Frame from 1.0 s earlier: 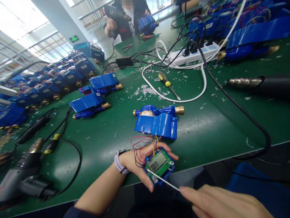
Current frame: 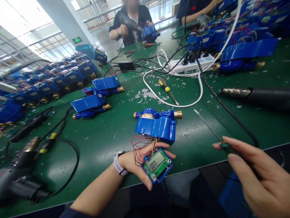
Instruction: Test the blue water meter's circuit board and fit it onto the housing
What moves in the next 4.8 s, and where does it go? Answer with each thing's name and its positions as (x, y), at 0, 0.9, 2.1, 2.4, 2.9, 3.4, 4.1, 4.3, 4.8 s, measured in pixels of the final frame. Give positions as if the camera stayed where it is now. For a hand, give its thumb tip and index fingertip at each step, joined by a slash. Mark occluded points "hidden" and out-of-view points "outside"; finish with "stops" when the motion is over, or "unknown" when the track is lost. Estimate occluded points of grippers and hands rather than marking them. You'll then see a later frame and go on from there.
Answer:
green-handled screwdriver: (221, 141) (188, 123) stops
blue water meter housing: (157, 125) (157, 125) (157, 125) (157, 125) (157, 125) (163, 123) (161, 112) (158, 109) (156, 112)
LCD circuit board in blue tray: (157, 165) (160, 165) (161, 168) (163, 166) (180, 157) (193, 132) (175, 104) (170, 101) (165, 95)
left hand: (149, 200)/(169, 148) (155, 206)/(168, 153) (163, 207)/(169, 153) (170, 196)/(170, 150) (149, 164)/(150, 159) (154, 114)/(152, 105) (149, 101)/(152, 105) (147, 99)/(154, 101) (146, 104)/(154, 102)
right hand: (230, 157)/(223, 140) (160, 179)/(175, 144) (188, 177)/(182, 178) (171, 184)/(179, 148) (185, 171)/(185, 140) (194, 135)/(192, 107) (179, 114)/(171, 88) (176, 109)/(168, 80) (176, 100)/(153, 83)

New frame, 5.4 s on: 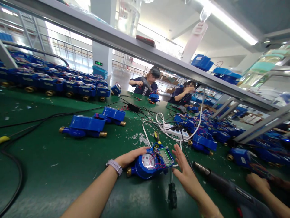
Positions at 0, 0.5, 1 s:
blue water meter housing: (151, 163) (151, 200) (151, 205)
LCD circuit board in blue tray: (166, 157) (158, 175) (154, 176)
left hand: (148, 151)/(152, 149) (141, 187)/(137, 162) (150, 172)/(147, 157)
right hand: (171, 167)/(174, 146) (165, 187)/(163, 172) (171, 184)/(160, 172)

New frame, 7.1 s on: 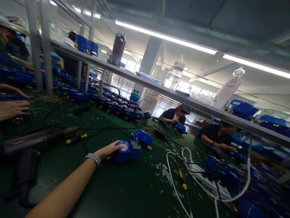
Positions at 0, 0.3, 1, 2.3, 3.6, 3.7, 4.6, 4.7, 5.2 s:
blue water meter housing: (126, 151) (137, 173) (163, 204) (165, 211) (159, 214) (157, 212) (159, 211) (159, 211) (161, 216)
LCD circuit board in blue tray: (135, 145) (147, 166) (177, 200) (179, 203) (176, 213) (174, 212) outside outside outside
left hand: (124, 144)/(124, 143) (133, 171)/(135, 162) (163, 217)/(158, 190) outside/(156, 190) outside/(150, 187) outside/(149, 186) outside/(155, 188) outside/(155, 188) outside/(162, 201)

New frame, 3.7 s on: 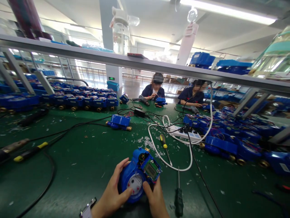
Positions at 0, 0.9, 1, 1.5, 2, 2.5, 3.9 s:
LCD circuit board in blue tray: (152, 170) (154, 177) (151, 179) (146, 203) (139, 199) (131, 195) (127, 192)
left hand: (131, 185)/(126, 160) (134, 186)/(131, 160) (133, 184)/(131, 159) (130, 197)/(136, 167) (125, 186)/(134, 165) (134, 212)/(136, 183) (121, 189)/(130, 167)
right hand: (145, 180)/(151, 166) (148, 181)/(160, 168) (146, 188)/(157, 175) (155, 213)/(160, 187) unknown

